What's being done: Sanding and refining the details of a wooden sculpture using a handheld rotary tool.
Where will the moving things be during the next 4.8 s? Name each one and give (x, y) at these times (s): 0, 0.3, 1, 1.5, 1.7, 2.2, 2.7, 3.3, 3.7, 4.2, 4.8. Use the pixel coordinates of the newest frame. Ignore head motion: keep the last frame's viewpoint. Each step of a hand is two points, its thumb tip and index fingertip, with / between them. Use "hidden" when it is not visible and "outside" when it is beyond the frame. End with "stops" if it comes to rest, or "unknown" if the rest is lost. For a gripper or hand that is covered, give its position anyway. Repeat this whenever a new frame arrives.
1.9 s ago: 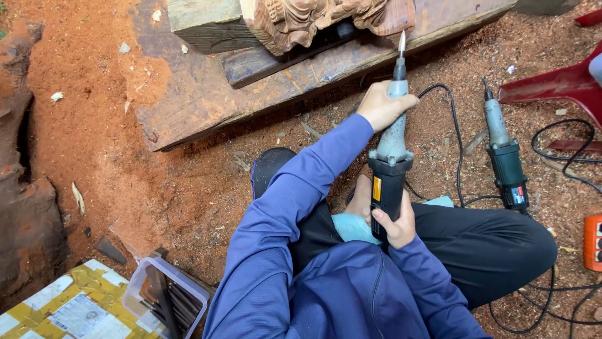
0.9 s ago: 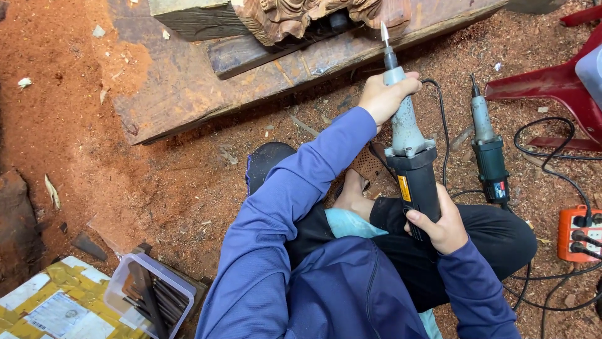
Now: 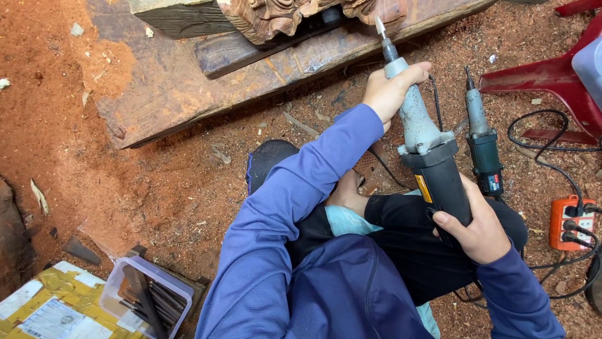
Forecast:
grey and black rotary grinder with yellow label: (426, 146) (431, 140) (428, 138) (426, 138) (425, 140) (398, 144) (389, 145) (377, 148) (367, 138) (396, 123) (412, 115)
left hand: (425, 75)/(429, 64) (435, 65)/(437, 57) (440, 62)/(440, 56) (434, 57)/(436, 56) (441, 62)/(434, 69) (416, 77)/(409, 79) (414, 81)/(411, 73) (413, 92)/(403, 89) (398, 86)/(388, 85) (426, 77)/(423, 54) (422, 77)/(413, 62)
right hand: (435, 215)/(448, 173) (436, 210)/(450, 168) (430, 209)/(446, 167) (428, 207)/(444, 165) (422, 209)/(437, 170) (394, 199)/(406, 169) (384, 197)/(399, 167) (364, 191)/(377, 168) (345, 187)/(356, 164) (375, 162)/(394, 141) (406, 155)/(423, 136)

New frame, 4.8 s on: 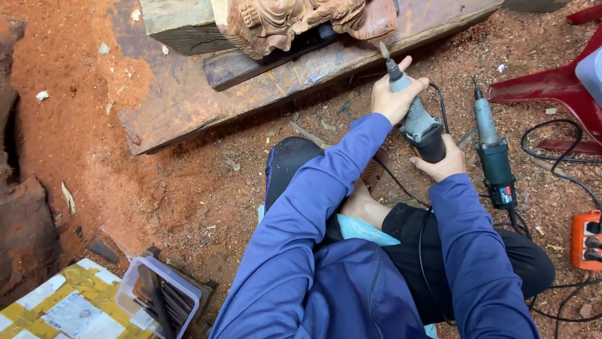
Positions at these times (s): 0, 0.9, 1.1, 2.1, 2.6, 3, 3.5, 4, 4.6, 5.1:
grey and black rotary grinder with yellow label: (418, 120) (413, 114) (415, 115) (420, 115) (422, 115) (423, 117) (424, 117) (419, 119) (401, 148) (370, 152)
left hand: (425, 81)/(417, 66) (414, 79)/(412, 83) (417, 78)/(413, 82) (426, 74)/(415, 61) (427, 74)/(410, 56) (426, 75)/(422, 76) (428, 72)/(409, 55) (421, 79)/(417, 84) (448, 98)/(441, 79) (408, 105)/(398, 95)
right hand: (413, 160)/(431, 141) (410, 152)/(429, 136) (410, 152)/(428, 135) (412, 153)/(429, 137) (413, 154)/(429, 134) (417, 156)/(434, 139) (417, 156)/(434, 140) (413, 158)/(429, 140) (374, 198)/(364, 183) (342, 223)/(328, 202)

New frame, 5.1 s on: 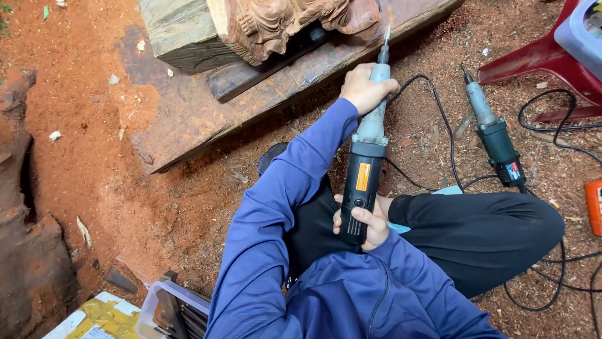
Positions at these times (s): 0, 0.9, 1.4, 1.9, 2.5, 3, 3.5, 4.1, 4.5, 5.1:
grey and black rotary grinder with yellow label: (370, 139) (361, 138) (359, 138) (358, 136) (357, 136) (367, 143) (364, 143) (365, 143) (376, 151) (352, 137)
left hand: (398, 90)/(388, 83) (389, 82)/(373, 84) (388, 84)/(374, 83) (387, 83)/(375, 84) (387, 81)/(369, 83) (399, 85)/(388, 77) (374, 84)/(362, 89) (377, 83)/(366, 77) (402, 104)/(403, 100) (352, 77)/(350, 42)
right hand: (353, 211)/(336, 194) (340, 207)/(339, 192) (335, 207)/(339, 190) (332, 206)/(339, 186) (331, 207)/(335, 189) (339, 212)/(347, 184) (355, 207)/(366, 175) (355, 203)/(366, 173) (358, 215)/(369, 184) (360, 211)/(373, 161)

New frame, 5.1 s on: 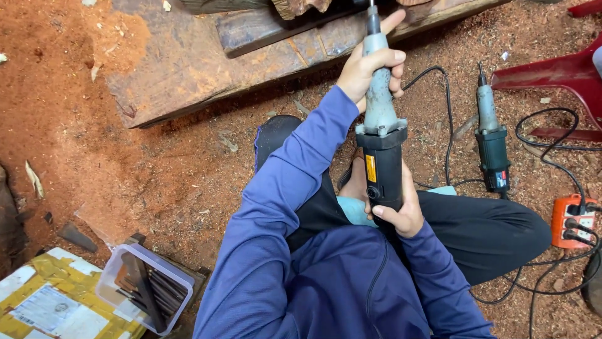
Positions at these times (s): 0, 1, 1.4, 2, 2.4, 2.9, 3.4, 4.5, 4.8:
grey and black rotary grinder with yellow label: (381, 125) (381, 119) (378, 123) (379, 131) (373, 134) (394, 145) (386, 129) (388, 128) (384, 125)
left hand: (401, 57)/(402, 13) (407, 47)/(407, 14) (400, 54)/(403, 16) (402, 66)/(386, 73) (398, 71)/(397, 17) (406, 83)/(411, 75) (393, 57)/(390, 60) (402, 60)/(398, 62) (395, 59)/(391, 60)
right hand: (375, 206)/(394, 154) (368, 199)/(384, 152) (367, 203)/(383, 164) (360, 207)/(388, 160) (354, 208)/(384, 161) (388, 214)/(408, 167) (384, 206)/(405, 164) (377, 203)/(400, 163) (376, 198)/(397, 157)

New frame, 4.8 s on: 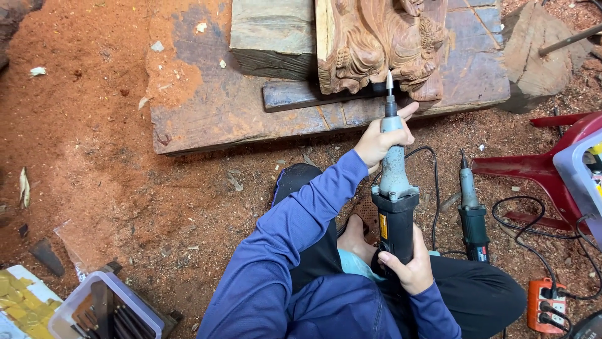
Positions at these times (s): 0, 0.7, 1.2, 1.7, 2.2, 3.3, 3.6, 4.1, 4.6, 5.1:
grey and black rotary grinder with yellow label: (395, 189) (388, 180) (392, 180) (390, 176) (388, 171) (380, 170) (381, 178) (361, 187) (360, 190) (342, 181)
left hand: (410, 140)/(406, 140) (408, 140)/(409, 138) (415, 142)/(416, 139) (414, 143)/(418, 134) (409, 138)/(410, 136) (391, 134)/(391, 132) (402, 143)/(399, 141) (379, 142)/(372, 125) (381, 148)/(375, 131) (359, 143)/(355, 131)
right hand: (382, 253)/(401, 219) (375, 228)/(395, 196) (376, 226)/(396, 196) (375, 214)/(389, 193) (372, 205)/(384, 187) (371, 206)/(381, 185) (368, 213)/(378, 195) (351, 233)/(355, 227) (346, 230)/(353, 213) (331, 219)/(338, 206)

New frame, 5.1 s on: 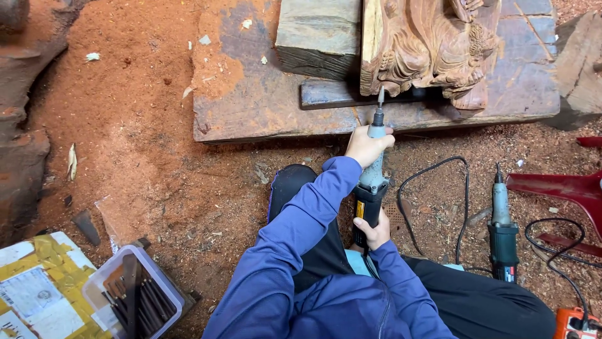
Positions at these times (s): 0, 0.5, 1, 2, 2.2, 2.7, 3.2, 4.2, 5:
grey and black rotary grinder with yellow label: (372, 181) (369, 184) (358, 182) (359, 177) stops
left hand: (396, 143)/(392, 131) (399, 154)/(396, 153) (384, 150)/(383, 146) (384, 150)/(381, 138) (380, 149)/(377, 139) (378, 150)/(377, 142) (381, 149)/(382, 148) (379, 148)/(378, 147) (380, 150)/(376, 140)
right hand: (356, 218)/(365, 206) (351, 218)/(361, 209) (339, 212)/(343, 206) (333, 210)/(341, 205) (337, 208)/(345, 201) (332, 210)/(340, 201) (334, 208)/(341, 203) (332, 210)/(339, 200) (343, 209)/(353, 197)

